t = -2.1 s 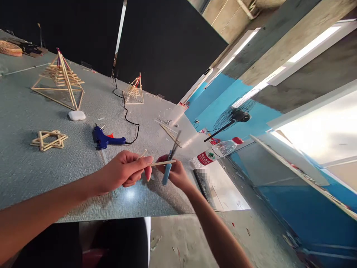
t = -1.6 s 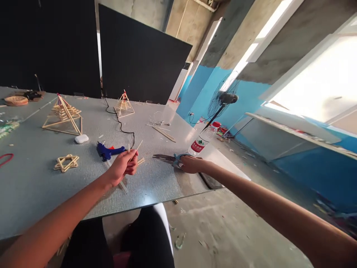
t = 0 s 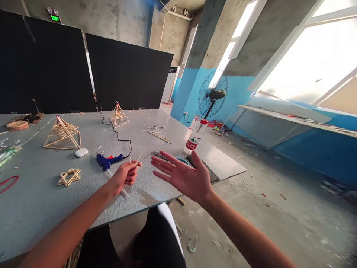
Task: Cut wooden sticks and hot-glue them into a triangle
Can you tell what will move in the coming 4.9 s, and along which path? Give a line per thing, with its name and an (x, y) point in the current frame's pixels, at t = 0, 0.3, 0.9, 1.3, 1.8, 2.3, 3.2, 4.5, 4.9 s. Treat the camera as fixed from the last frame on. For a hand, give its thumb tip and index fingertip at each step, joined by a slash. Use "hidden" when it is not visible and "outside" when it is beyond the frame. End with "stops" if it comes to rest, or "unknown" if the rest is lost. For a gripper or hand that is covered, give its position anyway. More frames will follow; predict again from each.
short wooden stick: (131, 160) (131, 161) (125, 160) (131, 161) (131, 160) (128, 158) (126, 159) (138, 176) (136, 169)
short wooden stick: (138, 159) (139, 160) (134, 158) (138, 163) (137, 161) (135, 155) (132, 158) (140, 176) (137, 169)
left hand: (138, 163)/(139, 168) (139, 162)/(136, 171) (135, 158)/(136, 165) (139, 163)/(133, 169) (137, 162)/(135, 168) (135, 158)/(129, 170) (135, 157)/(133, 165) (145, 172)/(147, 176) (139, 171)/(138, 171)
right hand: (192, 151)/(158, 151) (187, 157)/(155, 160) (151, 138)/(142, 154) (137, 155)/(144, 168) (134, 154)/(138, 167) (141, 144)/(144, 153) (135, 158)/(134, 161) (137, 165)/(136, 173) (136, 166)/(131, 167)

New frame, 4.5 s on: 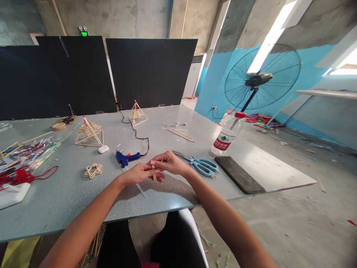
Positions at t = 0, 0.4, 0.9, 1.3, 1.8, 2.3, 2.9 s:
short wooden stick: (153, 174) (152, 168) (151, 167) (148, 160) (149, 163) (155, 165) (155, 161)
short wooden stick: (156, 175) (153, 168) (153, 167) (150, 161) (149, 164) (158, 165) hidden
left hand: (161, 171)/(164, 176) (156, 170)/(154, 169) (155, 171)/(154, 170) (153, 162)/(152, 161) (153, 164)/(152, 163) (157, 170)/(158, 165) (155, 169)/(154, 163)
right hand: (152, 163)/(151, 171) (152, 165)/(147, 165) (152, 167)/(147, 161) (167, 151)/(158, 153) (224, 251)/(214, 242) unknown

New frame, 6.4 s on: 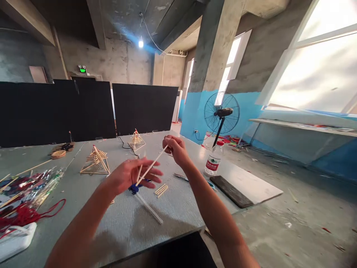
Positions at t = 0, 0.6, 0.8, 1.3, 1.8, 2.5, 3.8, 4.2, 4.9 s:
blue-handled scissors: (186, 179) (186, 179) (186, 179) (186, 179) (186, 179) (186, 179) hidden (194, 182) (244, 196)
short wooden stick: (139, 174) (159, 180) (176, 199) (180, 200) (176, 197) (174, 196) hidden hidden hidden
long wooden stick: (152, 165) (169, 161) (174, 179) (182, 194) (181, 189) (177, 185) (177, 189) (177, 188) (181, 191)
left hand: (147, 159)/(159, 166) (170, 176)/(180, 179) (188, 200)/(193, 204) (185, 205)/(185, 209) (182, 201)/(182, 200) (178, 200)/(178, 198) (178, 201)/(177, 200) (178, 202)/(178, 201) (183, 206)/(182, 205)
right hand: (166, 138)/(171, 148) (174, 149)/(167, 156) (174, 184)/(170, 189) (179, 202)/(178, 203) (178, 198)/(178, 198) (174, 196)/(175, 198) unknown

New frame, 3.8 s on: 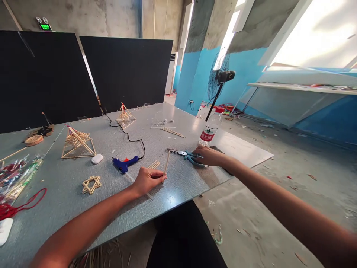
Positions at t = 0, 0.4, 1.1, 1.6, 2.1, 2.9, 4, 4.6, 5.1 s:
blue-handled scissors: hidden (185, 155) (238, 167) (193, 181) (182, 183) (182, 183) (189, 186) stops
long wooden stick: (166, 166) (166, 165) (170, 168) (173, 170) (176, 174) (177, 173) (185, 179) stops
left hand: (167, 178)/(167, 177) (167, 179)/(167, 178) (172, 183)/(172, 181) (173, 184)/(174, 183) (176, 187)/(177, 183) (175, 187)/(177, 183) (177, 185)/(181, 184) stops

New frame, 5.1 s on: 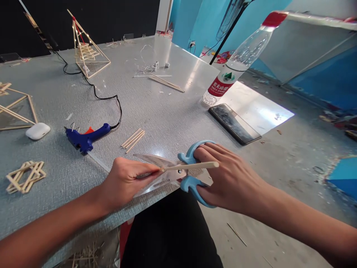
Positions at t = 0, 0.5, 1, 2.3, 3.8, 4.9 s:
blue-handled scissors: (181, 172) (180, 172) (180, 172) (181, 172) (182, 171) (169, 175)
short wooden stick: (146, 174) (146, 175) (146, 174) (146, 174) (145, 175) (132, 176)
long wooden stick: (181, 167) (181, 167) (181, 166) (180, 166) (180, 166) (197, 171)
left hand: (164, 177)/(167, 175) (163, 175)/(166, 174) (163, 176)/(167, 174) (162, 176)/(167, 174) (163, 179)/(169, 178) (166, 182)/(166, 190)
right hand: (190, 175)/(196, 169) (190, 175)/(195, 169) (190, 175)/(196, 169) (190, 176)/(195, 169) (195, 175)/(197, 171) (152, 182)/(162, 183)

